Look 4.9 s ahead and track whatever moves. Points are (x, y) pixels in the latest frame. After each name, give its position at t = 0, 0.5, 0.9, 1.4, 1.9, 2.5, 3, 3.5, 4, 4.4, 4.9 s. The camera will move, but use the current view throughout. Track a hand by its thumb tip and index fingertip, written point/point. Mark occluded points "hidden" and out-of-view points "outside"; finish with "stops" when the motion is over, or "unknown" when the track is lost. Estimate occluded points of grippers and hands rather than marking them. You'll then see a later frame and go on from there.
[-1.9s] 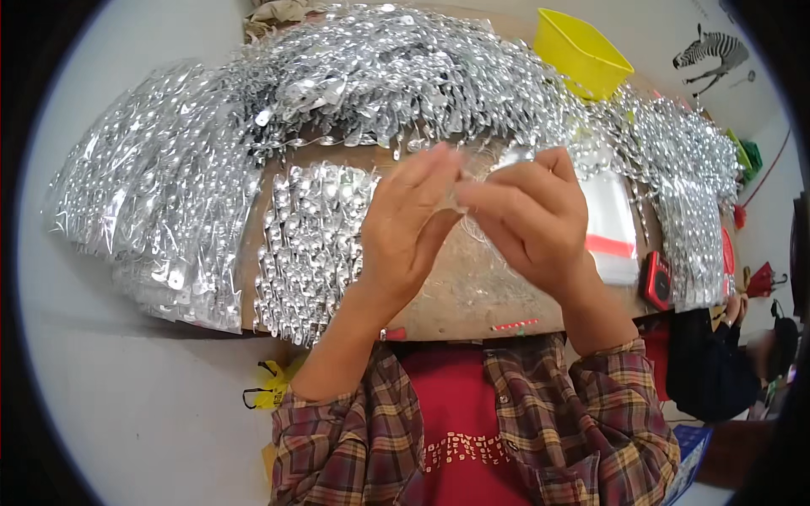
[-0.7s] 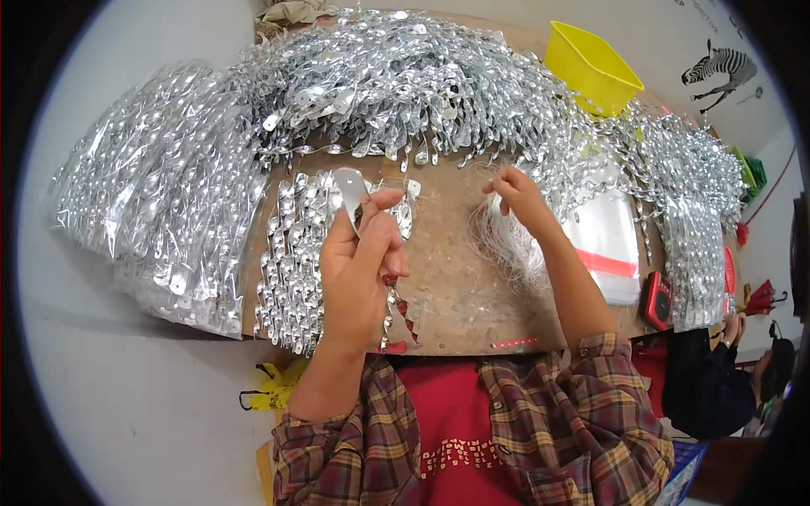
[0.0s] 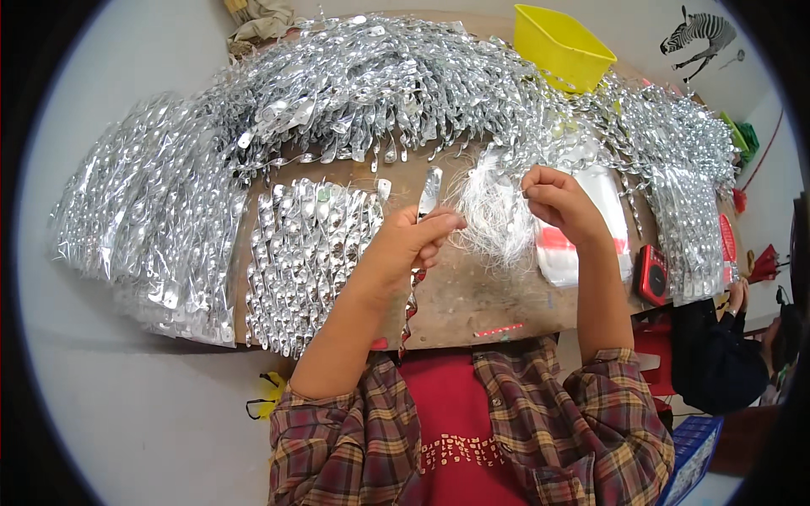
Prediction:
twisted silver metal strip: (416, 269) (419, 266) (420, 281) (397, 275) (341, 278) (350, 275) (402, 278) (400, 280) (411, 286) (430, 294) (431, 295)
thin white string: (506, 202) (508, 211) (498, 208) (467, 223) (459, 240) (446, 230) (429, 215) (431, 223) (449, 230) (481, 229) (464, 221)
left hand: (455, 219)/(460, 227) (450, 216)/(453, 219) (460, 234)/(464, 237) (417, 218)/(426, 216) (314, 207)/(330, 181) (322, 208)/(348, 189) (422, 244)/(425, 221) (418, 220)/(421, 221) (440, 227)/(443, 230) (439, 238)/(459, 210) (450, 245)/(468, 226)
right hand: (528, 193)/(530, 197) (531, 207)/(532, 211) (513, 198)/(513, 202) (476, 218)/(476, 224) (468, 244)/(468, 237) (430, 287)/(422, 279) (459, 224)/(459, 222) (460, 234)/(459, 227) (463, 234)/(460, 230) (494, 230)/(499, 223) (478, 229)/(482, 224)

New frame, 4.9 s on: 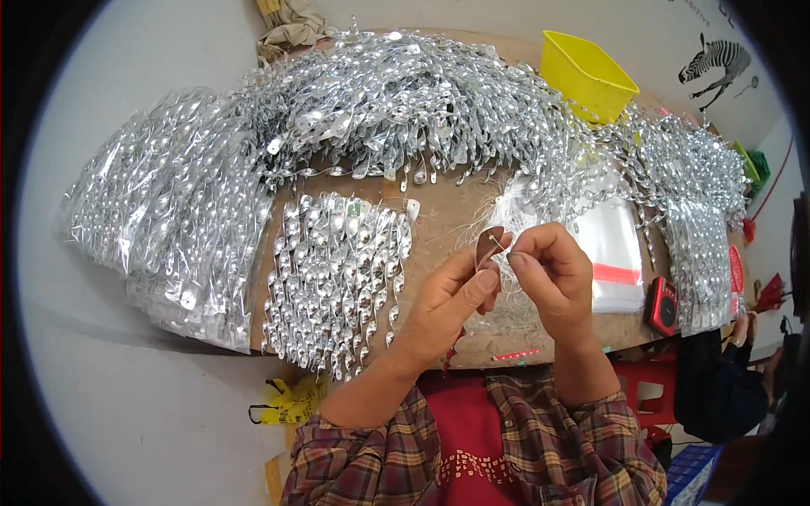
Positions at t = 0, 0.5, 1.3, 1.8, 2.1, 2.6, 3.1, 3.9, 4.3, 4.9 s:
twisted silver metal strip: (466, 319) (493, 284) (480, 310) (491, 265) (464, 267) (438, 274) (449, 328) (432, 339) hidden hidden
thin white string: (502, 249) (509, 254) (522, 251) (529, 250) (514, 244) (499, 238) (486, 282) (476, 279) stops
left hand: (489, 272)/(504, 254) (507, 299)/(511, 267) (502, 246)/(503, 233) (497, 277)/(489, 249) (476, 280)/(472, 258) (450, 284)/(446, 264) (454, 341)/(454, 314) (464, 286)/(467, 286) (460, 281)/(461, 282) (469, 284)/(472, 280)
right hand: (516, 258)/(519, 253) (519, 254)/(516, 247) (515, 251)/(508, 248) (555, 236)/(550, 238) (544, 233)/(537, 237) (545, 223)/(540, 226) (514, 245)/(509, 246) (495, 264)/(494, 261) (499, 258)/(495, 249) (488, 277)/(484, 268)

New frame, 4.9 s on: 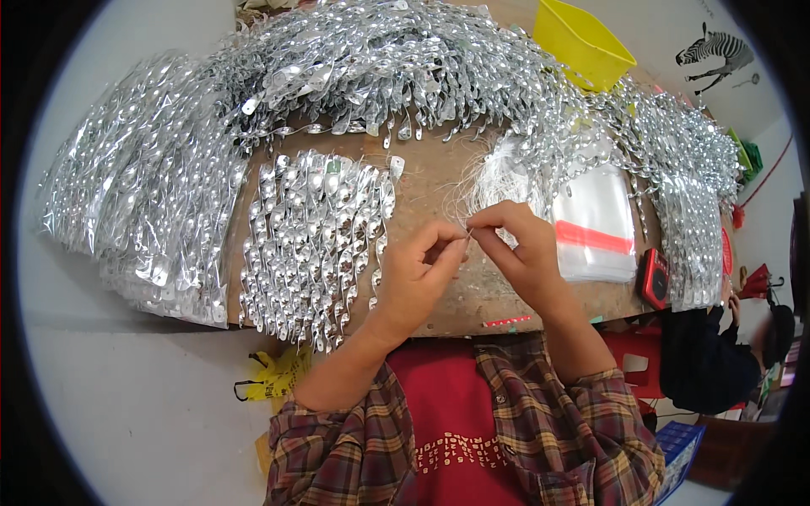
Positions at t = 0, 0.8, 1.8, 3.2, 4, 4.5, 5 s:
left hand: (460, 244)/(463, 240) (456, 238)/(462, 235) (459, 244)/(466, 242) (456, 244)/(458, 238) (446, 245)/(446, 243) stops
right hand: (480, 237)/(475, 227) (484, 235)/(478, 227) (485, 240)/(482, 233) (503, 228)/(492, 204) (480, 247)/(477, 238) (472, 249)/(469, 245) (475, 247)/(472, 243)

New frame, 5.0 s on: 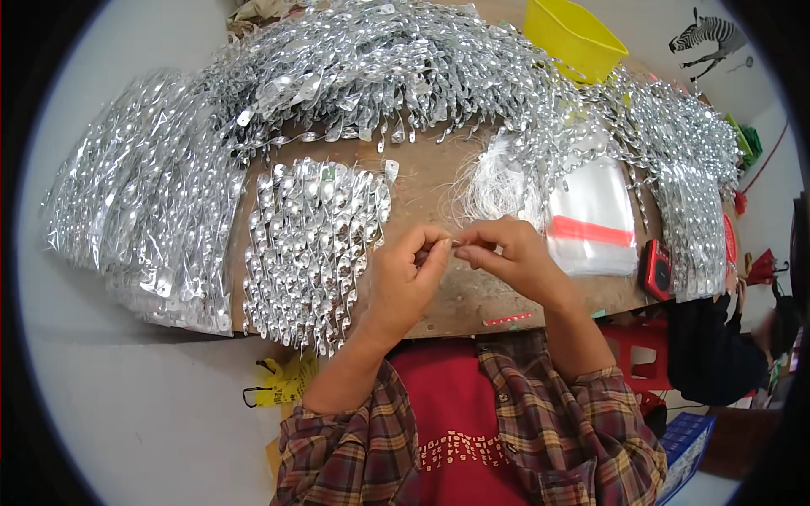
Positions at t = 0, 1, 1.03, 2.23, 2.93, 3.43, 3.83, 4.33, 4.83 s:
left hand: (444, 246)/(443, 241) (438, 246)/(438, 239) (440, 246)/(439, 239) (437, 242)/(444, 233) (453, 249)/(457, 253) (445, 244)/(443, 242) (443, 241)/(449, 241) (445, 243)/(449, 242) (452, 251)/(455, 245)
right hand: (471, 246)/(469, 243) (473, 241)/(468, 226) (469, 244)/(462, 228) (463, 238)/(459, 233) (468, 235)/(461, 232) (462, 240)/(462, 231) (465, 243)/(464, 235) (468, 247)/(465, 235) (475, 241)/(473, 235)

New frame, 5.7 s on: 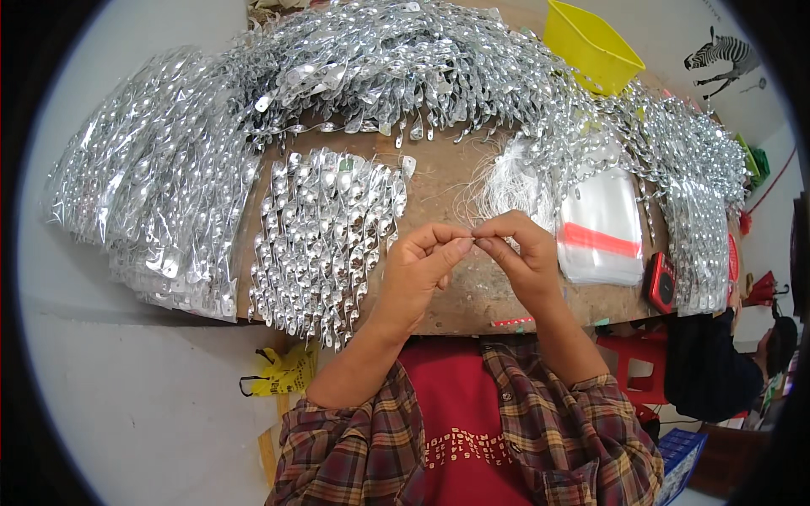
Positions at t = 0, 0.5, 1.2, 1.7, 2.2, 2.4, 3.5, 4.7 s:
thin white string: (473, 238) (479, 207) (485, 174) hidden hidden hidden hidden hidden
twisted silver metal strip: hidden hidden hidden hidden (326, 87) (332, 83) (396, 270) (462, 263)
thin white string: hidden hidden hidden hidden hidden hidden (455, 208) (497, 218)
left hand: (464, 242)/(465, 239) (476, 260)/(481, 253) (328, 246)/(329, 224) (313, 262)/(308, 245) (333, 95)/(314, 89) (329, 87)/(320, 91) (375, 216)/(392, 205) (465, 245)/(475, 217)
right hand: (480, 246)/(476, 231) (488, 224)/(488, 222) (534, 180)/(529, 176) (506, 211)/(502, 207) (512, 234)/(506, 229) (523, 237)/(518, 233) (456, 182)/(454, 180) (512, 222)/(515, 201)

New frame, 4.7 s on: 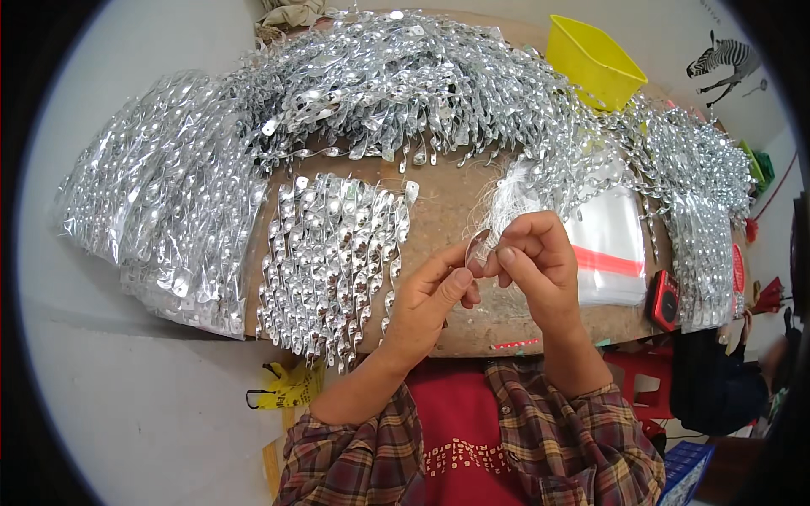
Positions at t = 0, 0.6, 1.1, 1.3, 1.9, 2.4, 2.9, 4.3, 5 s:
twisted silver metal strip: (461, 291) (462, 294) (482, 284) (463, 302) (473, 297) (466, 276) (447, 293) hidden hidden
thin white string: (494, 248) (498, 246) (495, 252) (490, 254) (504, 248) (515, 243) (492, 243) (486, 251) (487, 252)
left hand: (462, 275)/(475, 245) (464, 272)/(477, 250) (480, 283)/(487, 254) (475, 270)/(485, 246) (493, 243)/(496, 231) (481, 287)/(492, 251) (443, 304)/(449, 277) (479, 260)/(479, 253) (472, 257)/(477, 249)
right hand: (508, 253)/(512, 232) (511, 252)/(513, 231) (512, 250)/(504, 237) (509, 254)/(502, 245) (508, 237)/(499, 236) (540, 217)/(531, 219) (537, 202)/(528, 202) (499, 254)/(496, 247) (497, 253)/(493, 244)

